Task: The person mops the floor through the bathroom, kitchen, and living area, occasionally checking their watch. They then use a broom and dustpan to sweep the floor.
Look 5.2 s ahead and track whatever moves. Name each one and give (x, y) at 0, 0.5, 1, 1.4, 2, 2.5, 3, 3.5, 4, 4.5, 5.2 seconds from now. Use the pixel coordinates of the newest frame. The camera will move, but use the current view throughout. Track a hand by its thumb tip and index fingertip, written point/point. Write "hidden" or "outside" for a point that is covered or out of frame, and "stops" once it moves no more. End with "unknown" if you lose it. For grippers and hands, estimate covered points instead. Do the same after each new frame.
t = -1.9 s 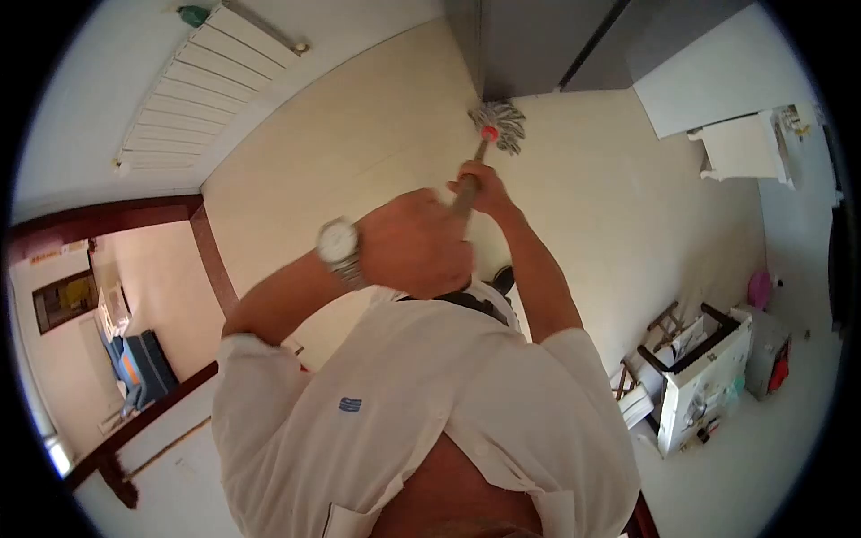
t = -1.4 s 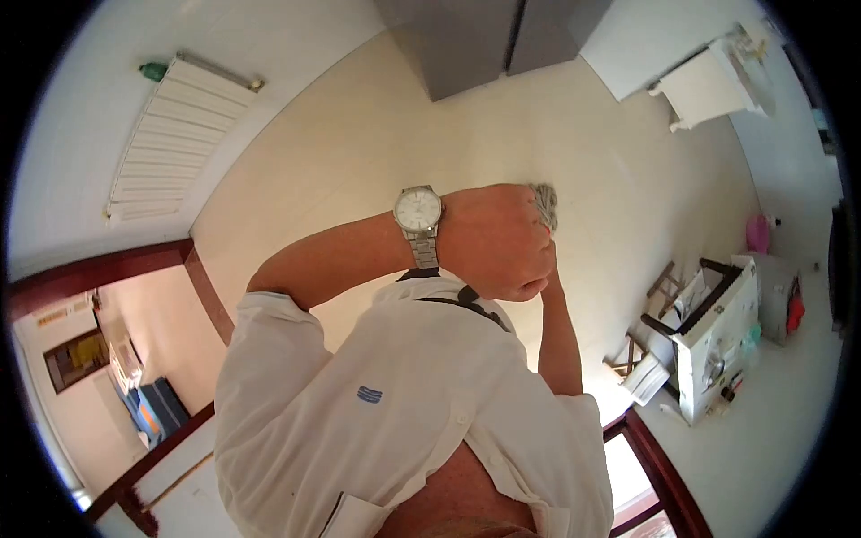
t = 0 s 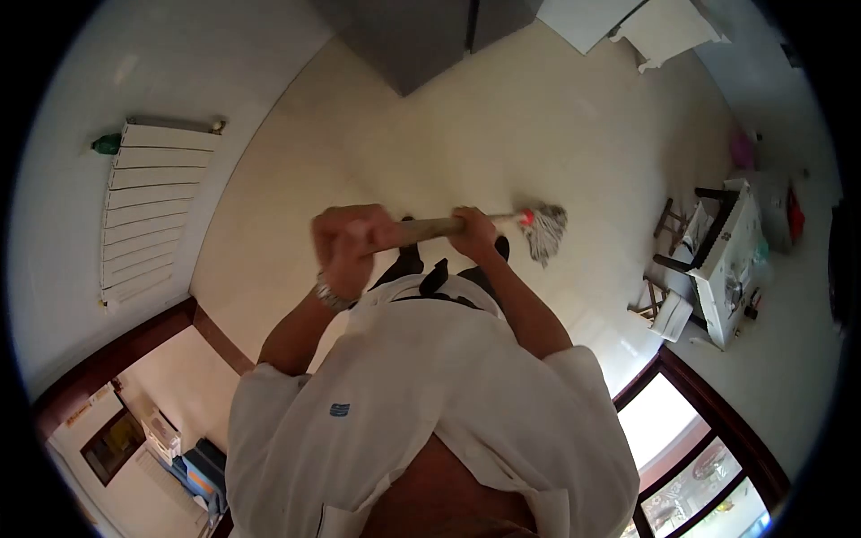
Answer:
string mop with wooden handle: (495, 221) (325, 173) (428, 214) (565, 311) (576, 366) (508, 331) (432, 309) (417, 251) (400, 199) (283, 156) (203, 72)
left hand: (359, 216)/(377, 241) (239, 292)/(246, 305) (219, 222)/(230, 231) (485, 251)/(485, 253) (533, 348)/(523, 340) (413, 309)/(398, 304) (316, 307)/(301, 300) (312, 183)/(303, 203) (314, 121)/(298, 143) (201, 108)/(195, 126) (122, 71)/(130, 84)
right hand: (451, 226)/(453, 216) (316, 213)/(313, 207) (354, 223)/(360, 210) (504, 278)/(508, 272) (532, 338)/(536, 335) (458, 305)/(467, 298) (407, 283)/(414, 280) (399, 238)/(410, 235) (395, 206)/(401, 202) (323, 168)/(327, 165) (236, 105)/(237, 101)

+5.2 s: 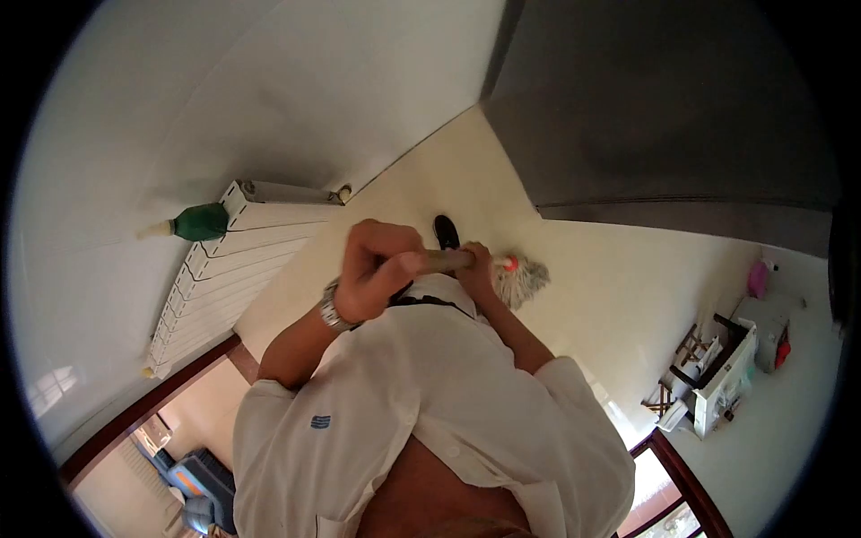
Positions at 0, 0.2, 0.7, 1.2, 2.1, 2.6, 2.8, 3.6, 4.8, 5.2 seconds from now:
string mop with wooden handle: (498, 261) (473, 190) (373, 114) (369, 121) (462, 128) (507, 210) (519, 251) (451, 163) (444, 223) (514, 319)
left hand: (415, 258)/(403, 269) (355, 300)/(352, 282) (216, 391)/(218, 353) (248, 248)/(240, 258) (376, 174)/(366, 180) (413, 187)/(409, 190) (450, 199)/(441, 202) (321, 183)/(320, 196) (272, 251)/(271, 271) (429, 265)/(420, 273)
right hand: (458, 256)/(462, 252) (427, 219)/(428, 209) (337, 171)/(353, 164) (347, 168)/(363, 163) (419, 164)/(428, 158) (467, 228)/(470, 221) (481, 251)/(488, 247) (416, 193)/(427, 188) (400, 236)/(405, 228) (469, 302)/(478, 300)

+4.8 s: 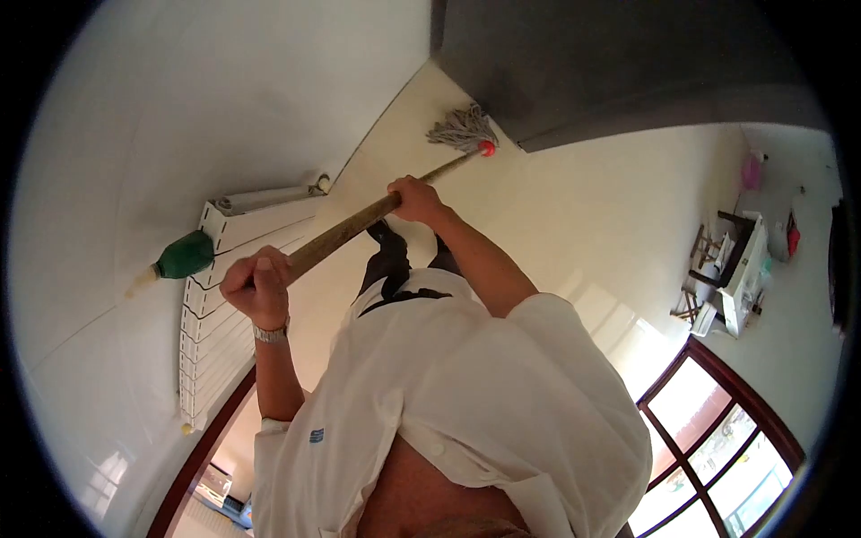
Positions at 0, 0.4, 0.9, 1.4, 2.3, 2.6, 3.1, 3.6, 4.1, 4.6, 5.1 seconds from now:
string mop with wooden handle: (436, 174) (535, 255) (509, 251) (388, 156) (468, 241) (473, 260) (377, 148) (358, 161) (441, 211) (426, 196) (327, 133)
left hand: (263, 254)/(268, 276) (434, 219)/(427, 230) (430, 219)/(422, 228) (259, 269)/(262, 294) (318, 199)/(318, 218) (386, 189)/(382, 204) (219, 236)/(227, 257) (224, 280)/(230, 295) (275, 221)/(274, 224) (271, 180)/(284, 191) (254, 263)/(257, 267)
right hand: (392, 204)/(395, 195) (481, 251)/(490, 247) (466, 237)/(475, 237) (373, 187)/(368, 183) (423, 242)/(431, 233) (439, 242)/(445, 238) (359, 181)/(357, 176) (341, 204)/(335, 193) (404, 226)/(406, 218) (403, 200)/(403, 194) (342, 173)/(339, 172)

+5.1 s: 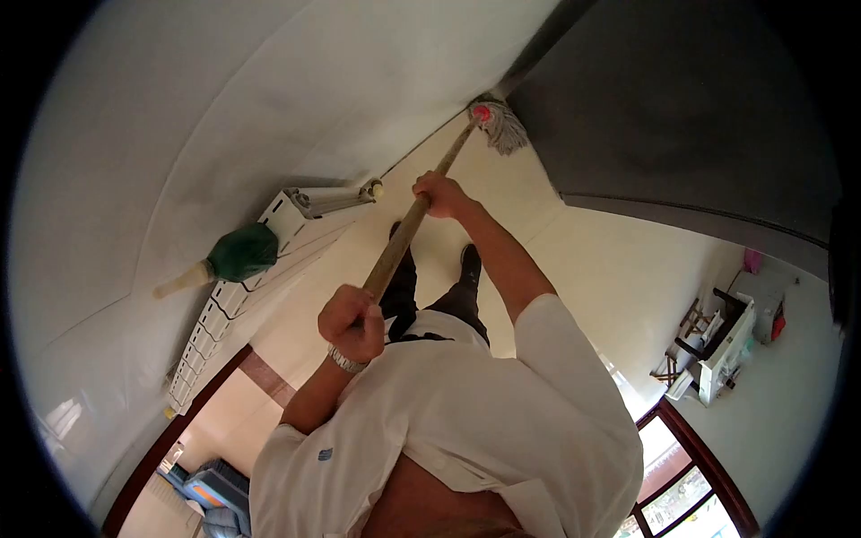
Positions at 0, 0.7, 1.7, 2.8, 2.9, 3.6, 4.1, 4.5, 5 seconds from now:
string mop with wooden handle: (447, 161) (516, 235) (513, 298) (476, 340) (499, 350) (550, 400) (493, 359) (406, 349) (471, 394)
left hand: (368, 300)/(368, 303) (367, 256)/(371, 264) (403, 340)/(401, 353) (347, 423)/(348, 436) (381, 410)/(384, 419) (521, 417)/(506, 414) (350, 461)/(363, 448) (366, 505)/(350, 495) (408, 515)/(407, 519)
right hand: (424, 197)/(422, 195) (452, 248)/(456, 235) (465, 287)/(469, 278) (411, 328)/(415, 309) (434, 332)/(441, 318) (502, 358)/(509, 356) (412, 318)/(419, 309) (344, 319)/(349, 306) (394, 363)/(399, 347)

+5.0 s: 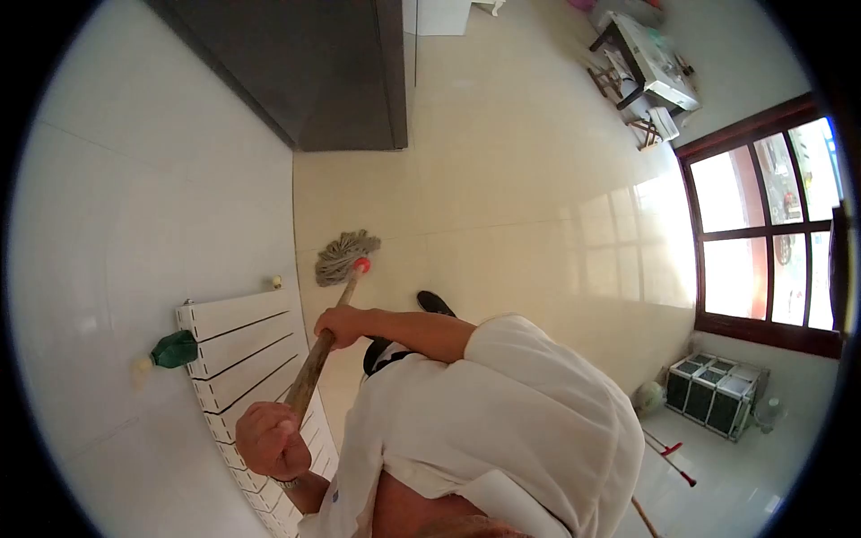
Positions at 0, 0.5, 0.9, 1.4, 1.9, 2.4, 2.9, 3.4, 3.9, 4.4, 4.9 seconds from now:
string mop with wooden handle: (346, 296) (492, 261) (505, 276) (362, 350) (298, 424) (364, 375) (520, 333) (487, 355) (367, 388) (314, 408) (354, 376)
left hand: (286, 418)/(289, 425) (418, 339)/(416, 345) (427, 337)/(426, 338) (319, 467)/(319, 466) (340, 532)/(332, 536) (342, 495)/(334, 497) (438, 407)/(438, 405) (391, 390)/(393, 395) (295, 465)/(298, 470) (296, 496)/(298, 502) (302, 464)/(303, 469)
right hand: (332, 350)/(322, 335) (463, 298)/(459, 289) (479, 295)/(477, 291) (370, 373)/(362, 367) (331, 450)/(319, 442) (372, 409)/(363, 396) (489, 350)/(489, 340) (450, 344)/(455, 339) (348, 382)/(348, 373) (322, 399)/(319, 392) (348, 373)/(351, 364)

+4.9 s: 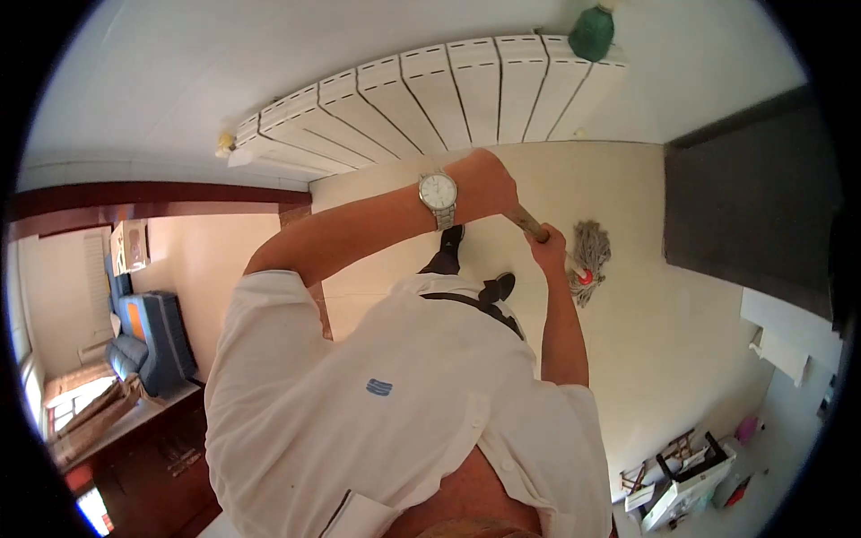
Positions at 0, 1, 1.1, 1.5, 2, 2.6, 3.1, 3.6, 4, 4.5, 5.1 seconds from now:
string mop with wooden handle: (573, 261) (544, 372) (540, 369) (537, 349) (437, 188) (468, 248) (511, 411) (480, 415) (437, 321) (342, 208) (382, 262)
left hand: (483, 192)/(477, 193) (563, 345)/(561, 344) (560, 342)/(559, 343) (499, 260)/(494, 259) (278, 214)/(276, 214) (304, 237)/(304, 224) (454, 363)/(458, 364) (443, 361)/(444, 361) (324, 255)/(325, 258) (221, 262)/(215, 259) (239, 289)/(237, 277)
right hand: (529, 228)/(539, 232) (527, 362)/(529, 367) (523, 359)/(525, 364) (506, 298)/(515, 301) (393, 207)/(402, 193) (407, 234)/(420, 219) (481, 370)/(491, 371) (461, 373)/(468, 376) (406, 286)/(419, 287) (319, 230)/(327, 214) (344, 256)/(353, 247)

